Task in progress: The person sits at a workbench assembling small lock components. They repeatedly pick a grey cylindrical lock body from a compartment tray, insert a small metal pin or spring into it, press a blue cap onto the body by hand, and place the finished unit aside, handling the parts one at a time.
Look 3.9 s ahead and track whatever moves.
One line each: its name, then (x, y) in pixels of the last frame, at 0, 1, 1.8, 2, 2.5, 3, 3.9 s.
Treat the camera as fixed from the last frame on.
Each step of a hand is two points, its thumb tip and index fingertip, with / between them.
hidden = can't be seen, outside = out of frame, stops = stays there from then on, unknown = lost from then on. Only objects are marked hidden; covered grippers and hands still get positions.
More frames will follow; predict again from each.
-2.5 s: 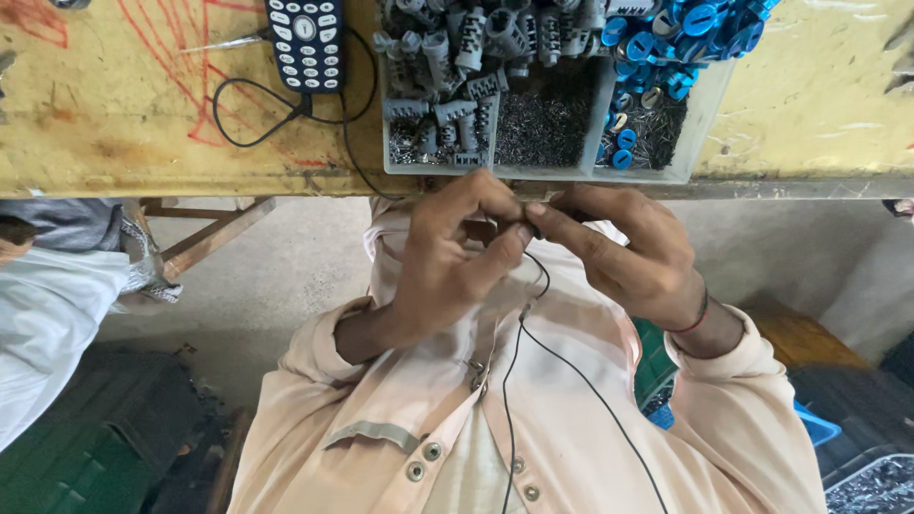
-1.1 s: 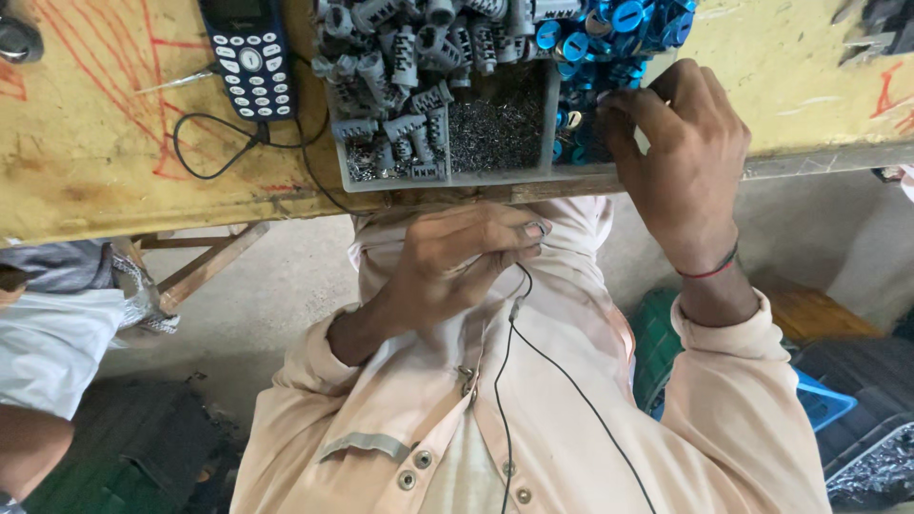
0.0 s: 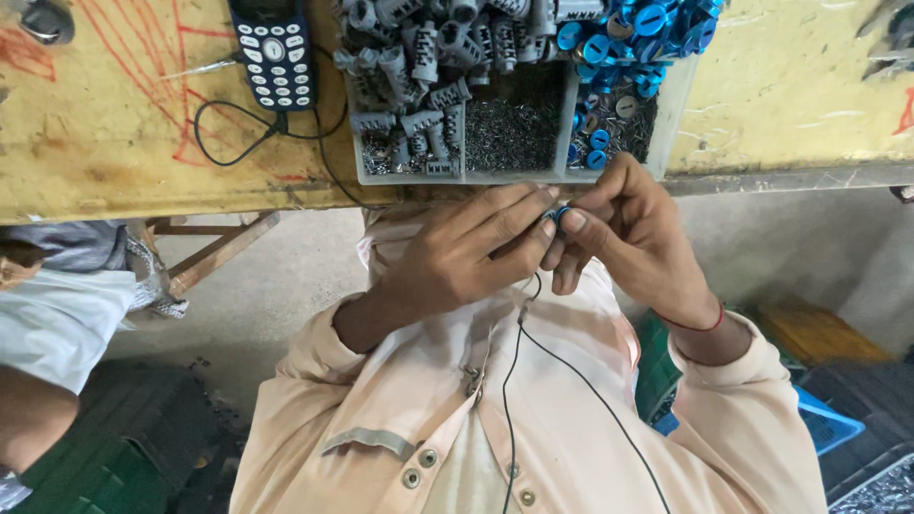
grey cylindrical lock body: (550, 217) (514, 234) (535, 230) (588, 189) (787, 39) stops
blue lock cap: (563, 216) (530, 240) (543, 230) (594, 193) (779, 57) stops
pair of black-headed keys on a ring: hidden hidden (573, 225) (620, 194) (753, 102) stops
left hand: (534, 244)/(531, 230) (531, 257)/(533, 223) (519, 242)/(539, 208) (514, 272)/(536, 237) (400, 181)/(392, 168) (371, 176)/(377, 162) (363, 182)/(374, 159)
right hand: (576, 219)/(589, 210) outside (603, 249)/(575, 198) (577, 256)/(534, 188) (742, 130)/(773, 61) (537, 152)/(545, 139) (550, 160)/(560, 153)

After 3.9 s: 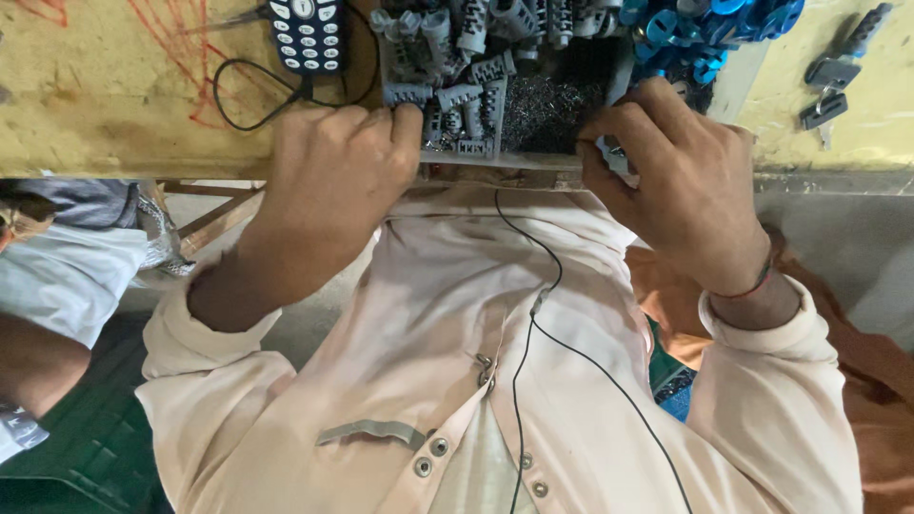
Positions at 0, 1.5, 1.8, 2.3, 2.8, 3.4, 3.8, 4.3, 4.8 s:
small metal lock insert: hidden hidden hidden hidden hidden (403, 139) (472, 180) (579, 204) (573, 208)
left hand: (386, 156)/(398, 132) (375, 170)/(403, 130) (375, 172)/(405, 126) (388, 167)/(404, 127) (393, 145)/(387, 139) (395, 156)/(393, 140) (459, 182)/(469, 163) (560, 209)/(582, 183) (556, 210)/(572, 186)
right hand: (584, 145)/(596, 138) (577, 147)/(588, 132) (576, 153)/(585, 142) (569, 152)/(582, 143) (570, 154)/(583, 140) (574, 147)/(584, 132) (570, 194)/(580, 177) (593, 206)/(587, 196) (586, 203)/(577, 202)

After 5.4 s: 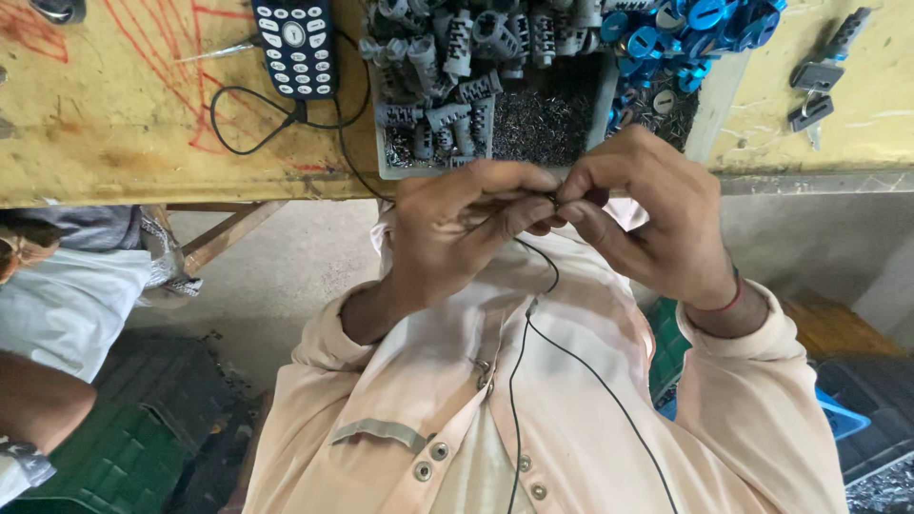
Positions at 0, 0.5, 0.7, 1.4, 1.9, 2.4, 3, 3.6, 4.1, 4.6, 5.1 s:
small metal lock insert: (556, 204) (545, 202) (553, 209) (560, 214) (565, 218) (565, 215) (566, 209) (574, 221) (539, 279) (534, 224) (541, 222)
left hand: (541, 205)/(543, 171) (538, 206)/(539, 190) (543, 213)/(543, 196) (552, 218)/(549, 205) (558, 222)/(554, 208) (559, 219)/(556, 208) (550, 214)/(558, 199) (558, 229)/(565, 210) (526, 278)/(533, 268) (524, 237)/(517, 226) (533, 231)/(519, 229)
right hand: (572, 205)/(585, 186) (661, 138)/(673, 127) (667, 141)/(682, 123) (672, 143)/(684, 135) (654, 139)/(668, 124) (684, 135)/(689, 131) (576, 221)/(586, 210) (580, 212)/(590, 212) (513, 178)/(509, 153) (560, 214)/(553, 184) (563, 202)/(556, 192)

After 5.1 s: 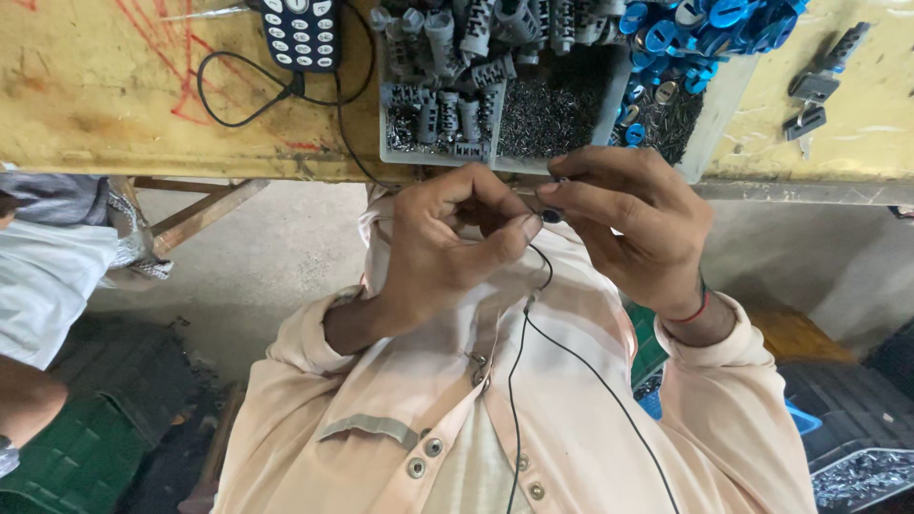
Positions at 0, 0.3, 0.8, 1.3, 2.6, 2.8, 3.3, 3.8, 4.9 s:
grey cylindrical lock body: (848, 44) (848, 44) (848, 44) (848, 44) (848, 44) (848, 44) (595, 182) (739, 350) hidden
blue lock cap: (834, 64) (834, 64) (834, 64) (834, 64) (834, 64) (834, 64) (592, 176) (737, 339) hidden
pair of black-headed keys on a ring: (810, 104) (810, 104) (810, 104) (810, 104) (810, 104) (811, 110) (599, 212) (723, 359) hidden
grey cylindrical lock body: (551, 211) (549, 215) (573, 230) (574, 244) (547, 219) (563, 222) (557, 221) (681, 348) hidden
blue lock cap: hidden hidden hidden (689, 120) (563, 221) (579, 223) (622, 277) (685, 356) hidden
left hand: (529, 225)/(514, 223) (534, 223)/(513, 223) (569, 249)/(569, 212) (559, 261)/(577, 242) (564, 238)/(568, 200) (579, 237)/(586, 199) (551, 229)/(553, 209) (537, 290)/(535, 276) (428, 158)/(419, 152)
right hand: (559, 198)/(555, 187) (569, 204)/(553, 196) (565, 241)/(582, 201) (696, 129)/(706, 117) (792, 159)/(842, 126) (790, 143)/(847, 123) (589, 227)/(628, 226) (698, 423)/(684, 308) (543, 142)/(557, 131)

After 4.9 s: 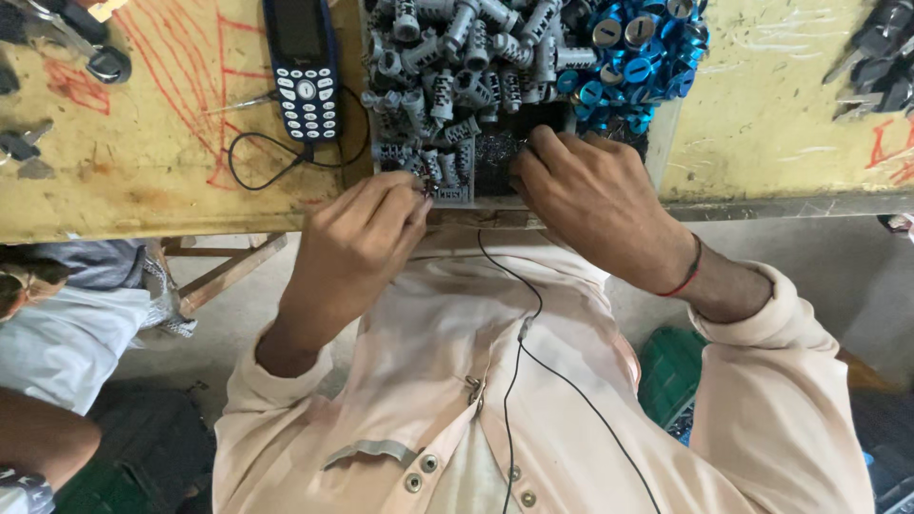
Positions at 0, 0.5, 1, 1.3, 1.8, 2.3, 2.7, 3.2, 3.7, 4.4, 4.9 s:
small metal lock insert: (427, 188) (455, 196) (519, 204) (539, 199) (536, 208) (530, 201) (526, 199) (513, 195) (475, 204) (533, 198) (537, 209)
left hand: (422, 204)/(413, 199) (446, 201)/(447, 184) (507, 211)/(509, 193) (524, 208)/(531, 184) (522, 214)/(529, 190) (510, 204)/(517, 186) (512, 206)/(518, 183) (503, 203)/(511, 185) (460, 204)/(466, 191) (517, 206)/(518, 183) (513, 223)/(526, 199)
right hand: (524, 184)/(536, 174) (524, 185)/(530, 170) (548, 182)/(555, 173) (555, 206)/(552, 200) (550, 205)/(542, 199) (545, 199)/(544, 192) (541, 198)/(541, 191) (541, 182)/(530, 167) (520, 187)/(530, 173) (545, 193)/(532, 197) (539, 210)/(539, 206)

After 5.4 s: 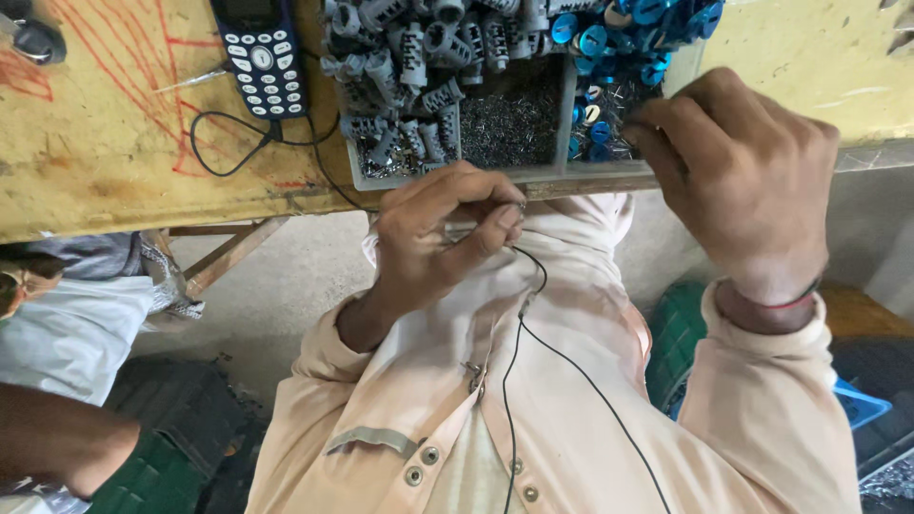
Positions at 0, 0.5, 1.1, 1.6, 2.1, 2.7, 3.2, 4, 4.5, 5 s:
small metal lock insert: (520, 208) (538, 213) (536, 194) (535, 215) (547, 222) (529, 231) (530, 233) (538, 245) stops
left hand: (509, 209)/(512, 192) (526, 218)/(527, 204) (522, 196)/(531, 181) (524, 216)/(531, 203) (534, 225)/(540, 210) (521, 236)/(524, 228) (520, 237)/(523, 226) (529, 249)/(529, 237) stops
right hand: (615, 135)/(626, 124) (659, 129)/(661, 125) (550, 201)/(562, 193) (546, 219)/(561, 208) (549, 221)/(574, 209) (648, 128)/(661, 126) (630, 129)/(645, 116) (644, 132)/(658, 117) (656, 145)/(653, 126) (644, 126)/(664, 118)

